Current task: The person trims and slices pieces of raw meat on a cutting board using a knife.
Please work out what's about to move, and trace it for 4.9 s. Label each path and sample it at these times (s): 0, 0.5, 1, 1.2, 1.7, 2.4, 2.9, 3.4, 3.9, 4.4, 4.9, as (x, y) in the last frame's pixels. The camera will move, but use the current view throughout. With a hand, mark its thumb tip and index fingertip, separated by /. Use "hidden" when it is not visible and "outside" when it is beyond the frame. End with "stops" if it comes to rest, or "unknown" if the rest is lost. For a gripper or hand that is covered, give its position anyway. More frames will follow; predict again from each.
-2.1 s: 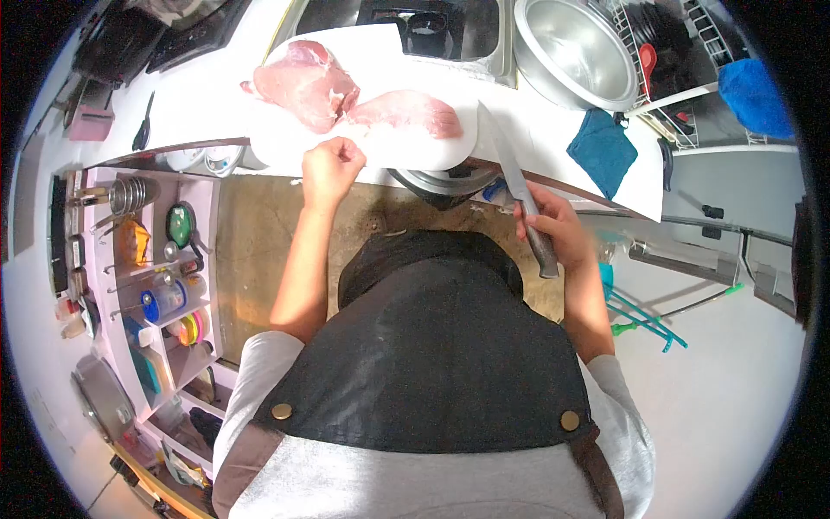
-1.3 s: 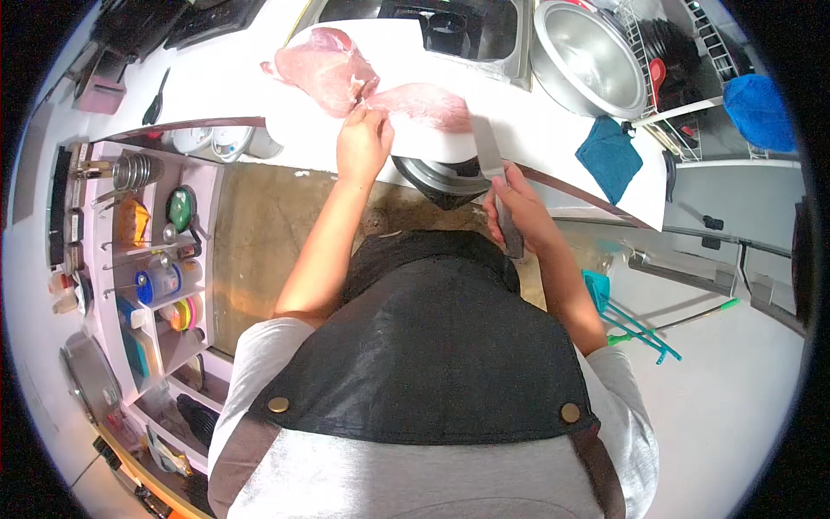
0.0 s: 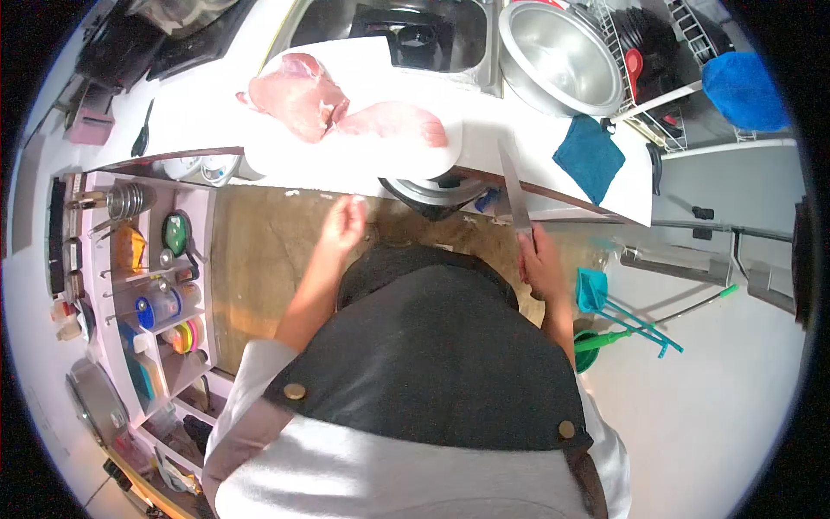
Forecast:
kitchen knife: (517, 205) (524, 224) (510, 204) (511, 221) (523, 235) (487, 207) (483, 215) (502, 217) (497, 218) (422, 140) (407, 140)
long strip of raw meat: (394, 123) (394, 123) (405, 122) (406, 124) (420, 104) (396, 109) (400, 104) (421, 65) (406, 111) stops
left hand: (346, 195)/(351, 197) (425, 206)/(423, 196) (372, 127)/(363, 107) (380, 141)/(369, 113) (404, 69)/(419, 66) (352, 144)/(346, 129) (383, 126)/(363, 120) (405, 48)/(421, 58) (378, 112)/(384, 111) (347, 136)/(349, 127) (347, 134)/(347, 125)
right hand: (521, 237)/(520, 234) (522, 254)/(520, 248) (506, 240)/(503, 229) (505, 256)/(504, 248) (514, 265)/(511, 259) (484, 242)/(485, 235) (481, 251)/(479, 241) (499, 254)/(498, 244) (495, 256)/(495, 244) (439, 179)/(441, 155) (425, 165)/(419, 137)

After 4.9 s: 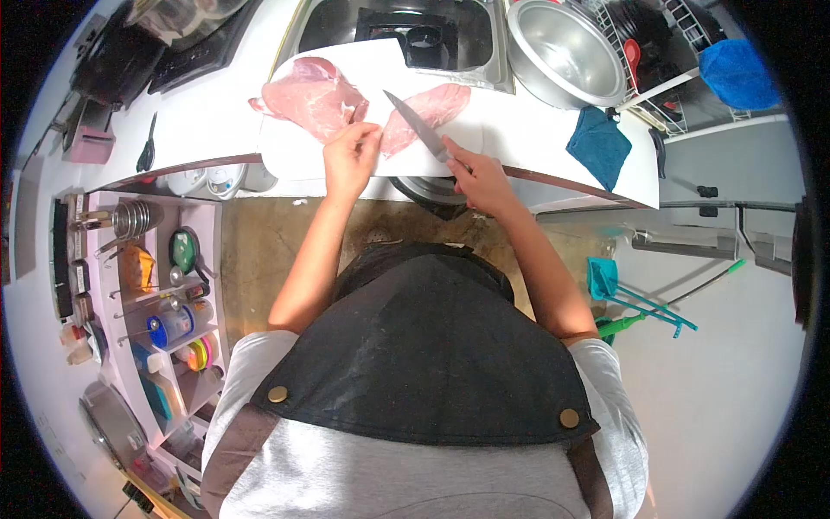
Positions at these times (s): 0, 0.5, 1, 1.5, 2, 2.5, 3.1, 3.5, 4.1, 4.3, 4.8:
kitchen knife: (431, 139) (428, 136) (424, 134) (418, 132) (437, 165) (452, 145) (428, 147) (445, 173) (499, 207) (502, 209) (492, 141)
small slice of raw meat: hidden hidden hidden hidden hidden (390, 137) (374, 152) (367, 154) (562, 41) (553, 64) (553, 64)
left hand: (371, 134)/(371, 126) (402, 136)/(399, 121) (403, 138)/(400, 127) (399, 140)/(398, 129) (397, 146)/(395, 133) (397, 152)/(381, 139) (375, 155)/(373, 147) (362, 156)/(364, 150) (567, 28)/(560, 35) (503, 21)/(491, 21) (417, 117)/(399, 108)
right hand: (450, 162)/(442, 135) (450, 159)/(441, 133) (447, 160)/(437, 134) (439, 161)/(431, 135) (466, 208)/(458, 178) (477, 186)/(473, 152) (455, 180)/(446, 153) (471, 209)/(462, 180) (514, 252)/(518, 221) (515, 255)/(520, 224) (497, 201)/(508, 158)

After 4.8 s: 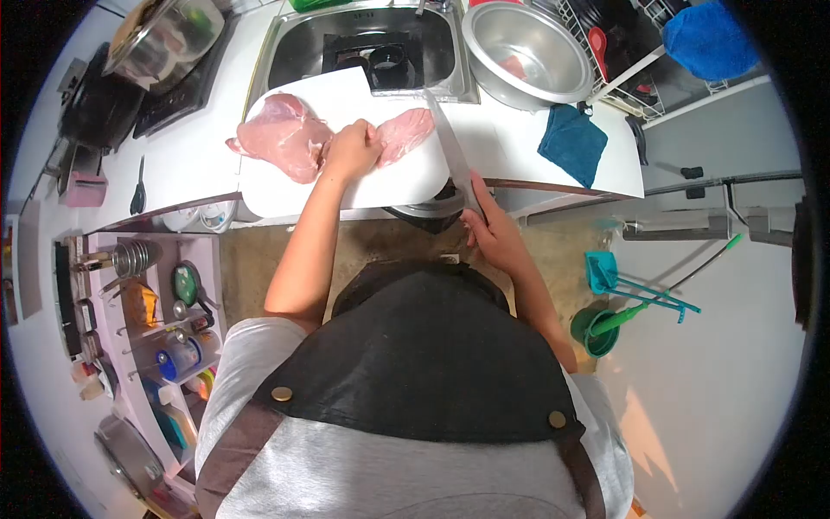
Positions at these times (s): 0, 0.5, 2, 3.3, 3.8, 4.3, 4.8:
kitchen knife: (455, 157) (423, 168) (408, 163) (405, 161) (395, 155) (407, 169) (396, 164)
left hand: (384, 141)/(366, 134) (353, 153)/(348, 147) (387, 163)/(379, 152) (381, 167)/(378, 154) (380, 170)/(374, 159) (378, 168)/(372, 159) (378, 170)/(371, 165)
right hand: (466, 216)/(473, 172) (452, 209)/(444, 176) (438, 198)/(430, 172) (433, 195)/(424, 165) (428, 186)/(412, 158) (441, 202)/(425, 176) (424, 197)/(410, 171)

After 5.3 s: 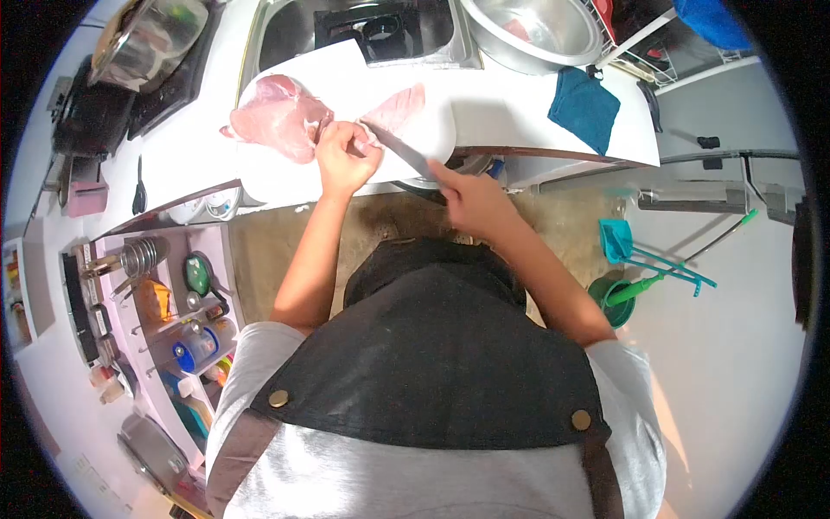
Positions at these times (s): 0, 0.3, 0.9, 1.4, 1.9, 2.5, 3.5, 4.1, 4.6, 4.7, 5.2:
kitchen knife: (411, 157) (480, 188) (390, 142) (434, 181) (439, 186) (467, 119) (401, 128) (409, 121) (406, 128) stops
long strip of raw meat: (396, 109) (396, 109) (396, 109) (396, 109) (396, 109) (403, 110) (384, 119) stops
small slice of raw meat: (362, 140) (366, 134) (346, 160) (378, 92) (540, 37) stops
left hand: (372, 142)/(363, 138) (372, 142)/(354, 129) (347, 161)/(338, 149) (385, 88)/(384, 70) (398, 60)/(388, 62) (403, 125)/(383, 115) (386, 138)/(374, 126) (379, 140)/(364, 124) stops
right hand: (451, 190)/(431, 158) (525, 234)/(508, 198) (425, 169)/(408, 144) (473, 218)/(459, 187) (479, 222)/(466, 192) (492, 166)/(491, 135) (437, 159)/(423, 132) (449, 153)/(432, 127) (447, 160)/(430, 134) (445, 162)/(428, 137) (443, 159)/(422, 134)

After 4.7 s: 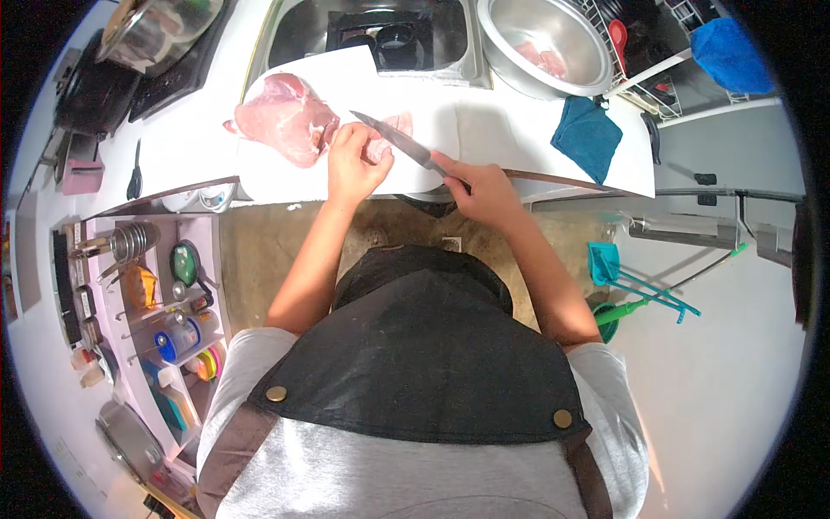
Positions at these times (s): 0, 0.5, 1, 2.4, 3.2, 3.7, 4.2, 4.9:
kitchen knife: (410, 147) (406, 145) (394, 139) (426, 161) (395, 176) (418, 198) (521, 225) (526, 248)
long strip of raw meat: (390, 134) (389, 133) (390, 130) (388, 138) (388, 138) (388, 138) (397, 129) (537, 44)
small bit of raw meat: hidden hidden (372, 151) (364, 155) (349, 160) (335, 159) (393, 124) (537, 41)
left hand: (386, 151)/(376, 138) (383, 154)/(372, 141) (380, 153)/(372, 141) (374, 161)/(360, 146) (360, 164)/(349, 155) (337, 159)/(336, 159) (402, 144)/(399, 115) (535, 9)/outside
right hand: (447, 181)/(433, 155) (445, 177)/(427, 151) (429, 171)/(412, 145) (459, 203)/(448, 173) (431, 216)/(418, 188) (457, 243)/(445, 212) (534, 270)/(538, 241) (532, 296)/(538, 269)

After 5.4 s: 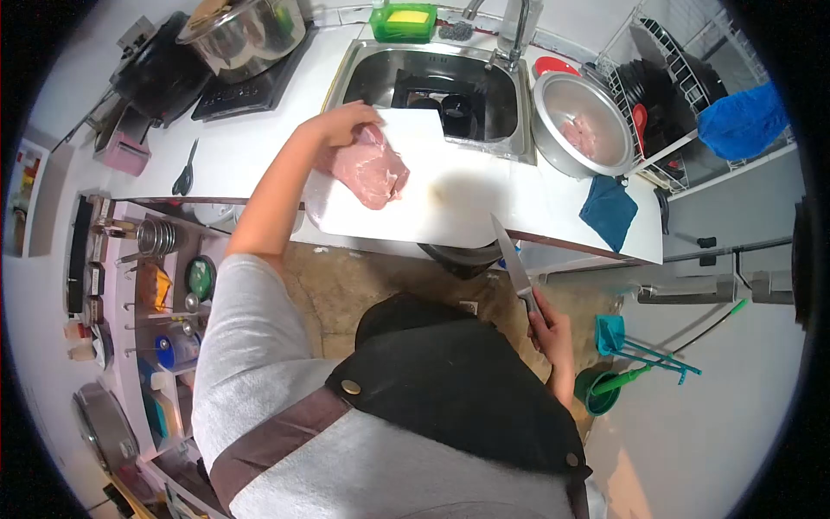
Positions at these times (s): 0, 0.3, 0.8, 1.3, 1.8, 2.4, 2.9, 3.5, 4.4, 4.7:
kitchen knife: (517, 272) (497, 259) (504, 271) (489, 266) (502, 256) (495, 176) (393, 156) (373, 170) (360, 154) (359, 152)
large chunk of raw meat: (367, 165) (361, 165) (359, 160) (360, 164) (356, 156) (370, 112) (380, 153) (381, 153) (369, 154) (371, 156)
left hand: (355, 133)/(381, 119) (369, 145)/(381, 142) (372, 130)/(371, 128) (349, 145)/(374, 141) (346, 123)/(360, 128) (339, 93)/(356, 80) (344, 166)/(332, 157) (344, 153)/(340, 155) (326, 164)/(324, 170) (326, 166)/(325, 169)
right hand: (531, 316)/(532, 291) (504, 309)/(510, 283) (498, 320)/(510, 296) (487, 312)/(499, 288) (506, 304)/(514, 279) (505, 229)/(507, 198) (419, 200)/(413, 161) (399, 227)/(391, 188) (391, 208)/(380, 169) (385, 198)/(376, 164)

